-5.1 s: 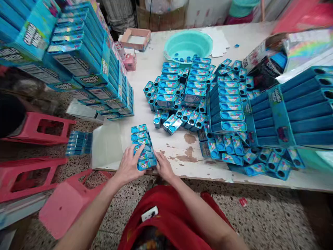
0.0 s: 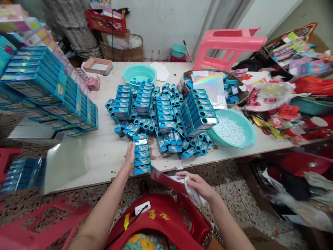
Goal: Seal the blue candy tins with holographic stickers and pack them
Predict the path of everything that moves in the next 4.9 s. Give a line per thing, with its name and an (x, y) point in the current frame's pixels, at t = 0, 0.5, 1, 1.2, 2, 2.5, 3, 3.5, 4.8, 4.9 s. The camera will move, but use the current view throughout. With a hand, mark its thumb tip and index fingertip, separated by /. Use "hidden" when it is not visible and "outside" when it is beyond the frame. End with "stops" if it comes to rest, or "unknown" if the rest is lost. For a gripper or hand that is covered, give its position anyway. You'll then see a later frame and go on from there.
pack of blue candy tins: (141, 156) (139, 157) (107, 149) (110, 149) stops
holographic sticker sheet: (177, 184) (146, 181) (115, 178) (117, 181) (125, 186) (126, 179) (129, 168) (134, 162) (115, 164) (111, 167)
right hand: (186, 180)/(181, 181) (147, 163)/(147, 165) (115, 152)/(116, 154) (127, 153)/(129, 156) (136, 172)/(140, 173) (136, 162)/(141, 164) (138, 155)/(141, 158) (139, 152)/(140, 154) (116, 155)/(120, 156) (112, 158)/(115, 160)

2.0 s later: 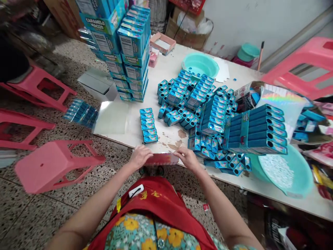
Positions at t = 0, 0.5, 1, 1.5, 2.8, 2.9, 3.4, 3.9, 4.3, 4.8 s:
holographic sticker sheet: (162, 159) (161, 154) (163, 146) (169, 144) (161, 137) (157, 138) (157, 138) (162, 138) (164, 143) (165, 141)
left hand: (153, 154)/(153, 156) (153, 147)/(153, 152) (154, 142)/(153, 141) (167, 138)/(167, 142) (157, 132)/(158, 135) (149, 134)/(150, 134) (142, 140)/(143, 138) (157, 145)/(162, 143) (160, 141)/(162, 143) (162, 138)/(164, 141)
right hand: (173, 153)/(174, 156) (171, 145)/(174, 149) (173, 140)/(175, 144) (174, 138)/(173, 139) (161, 130)/(163, 133) (155, 131)/(157, 134) (153, 132)/(158, 130) (172, 132)/(170, 131) (167, 143)/(164, 138) (169, 143)/(170, 145)

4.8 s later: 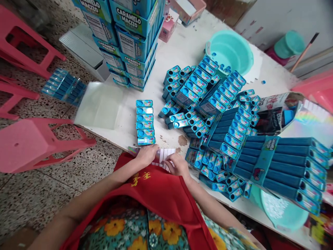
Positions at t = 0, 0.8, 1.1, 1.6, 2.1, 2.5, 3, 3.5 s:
holographic sticker sheet: (160, 157) (150, 157) (150, 157) (155, 159) (155, 158) (156, 156) (149, 156) (149, 156)
left hand: (158, 149)/(160, 151) (134, 134)/(135, 131) (135, 136)/(135, 133) (154, 153)/(156, 153) (155, 149)/(153, 154) (154, 149)/(153, 153) (143, 138)/(144, 139) (136, 127)/(137, 124)
right hand: (165, 160)/(166, 162) (146, 130)/(147, 133) (149, 130)/(154, 130) (159, 155)/(157, 154) (162, 159)/(156, 150) (159, 161)/(158, 162) (150, 134)/(151, 136) (146, 123)/(149, 125)

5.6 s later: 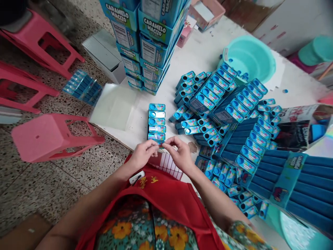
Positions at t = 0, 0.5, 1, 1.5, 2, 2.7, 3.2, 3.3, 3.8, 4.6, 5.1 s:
holographic sticker sheet: (165, 163) (165, 163) (165, 163) (158, 161) (158, 161) (159, 159) (160, 162) (161, 165) (162, 161) (162, 161) (156, 161)
left hand: (158, 148)/(159, 148) (147, 120)/(148, 118) (144, 143)/(144, 143) (155, 152)/(153, 156) (155, 152)/(154, 156) (154, 151)/(153, 156) (154, 152)/(154, 155) (153, 154)/(156, 152) (149, 123)/(150, 121) (141, 134)/(142, 134) (152, 152)/(151, 156)
right hand: (164, 144)/(165, 146) (158, 119)/(160, 120) (170, 148)/(168, 145) (161, 160)/(157, 152) (161, 162)/(156, 153) (160, 162)/(157, 158) (165, 161)/(166, 163) (167, 158)/(168, 160) (158, 122)/(160, 125) (172, 123)/(170, 123) (157, 160)/(152, 151)

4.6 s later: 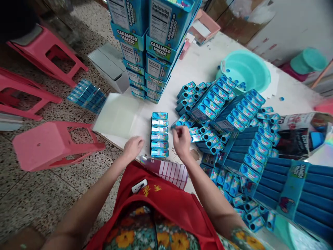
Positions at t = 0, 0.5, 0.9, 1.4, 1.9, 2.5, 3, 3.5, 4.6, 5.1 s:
holographic sticker sheet: (166, 171) (161, 169) (159, 170) (159, 169) (161, 170) (166, 169) stops
pack of blue candy tins: (214, 101) (214, 101) (214, 101) (214, 101) (214, 101) (214, 101) (214, 101) (214, 101) (205, 107) (181, 119)
left hand: (145, 142)/(146, 142) (155, 160)/(155, 165) (155, 160)/(155, 164) (155, 159)/(155, 165) (155, 159)/(155, 164) (154, 136)/(155, 138) (151, 114)/(152, 113) (153, 113)/(151, 118) (198, 106)/(198, 99) unknown
right hand: (176, 132)/(174, 132) (160, 168)/(156, 160) (160, 169)/(156, 160) (158, 167)/(156, 161) (159, 172)/(158, 171) (161, 133)/(162, 136) (161, 113)/(161, 115) (162, 113)/(164, 112) (208, 124)/(210, 114) (182, 148)/(182, 134)

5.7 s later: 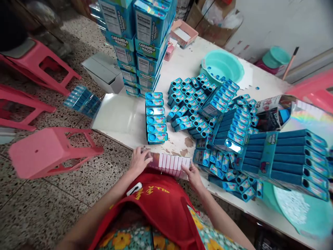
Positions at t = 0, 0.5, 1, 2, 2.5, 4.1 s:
left hand: (152, 157)/(151, 152) (159, 156)/(159, 159) (162, 152)/(163, 155) (165, 151)/(164, 155) (164, 151)/(164, 155) (164, 151)/(161, 153)
right hand: (183, 165)/(182, 162) (189, 161)/(195, 153) (168, 158)/(165, 149) (165, 154)/(165, 150) (167, 157)/(164, 153) (166, 154)/(165, 150)

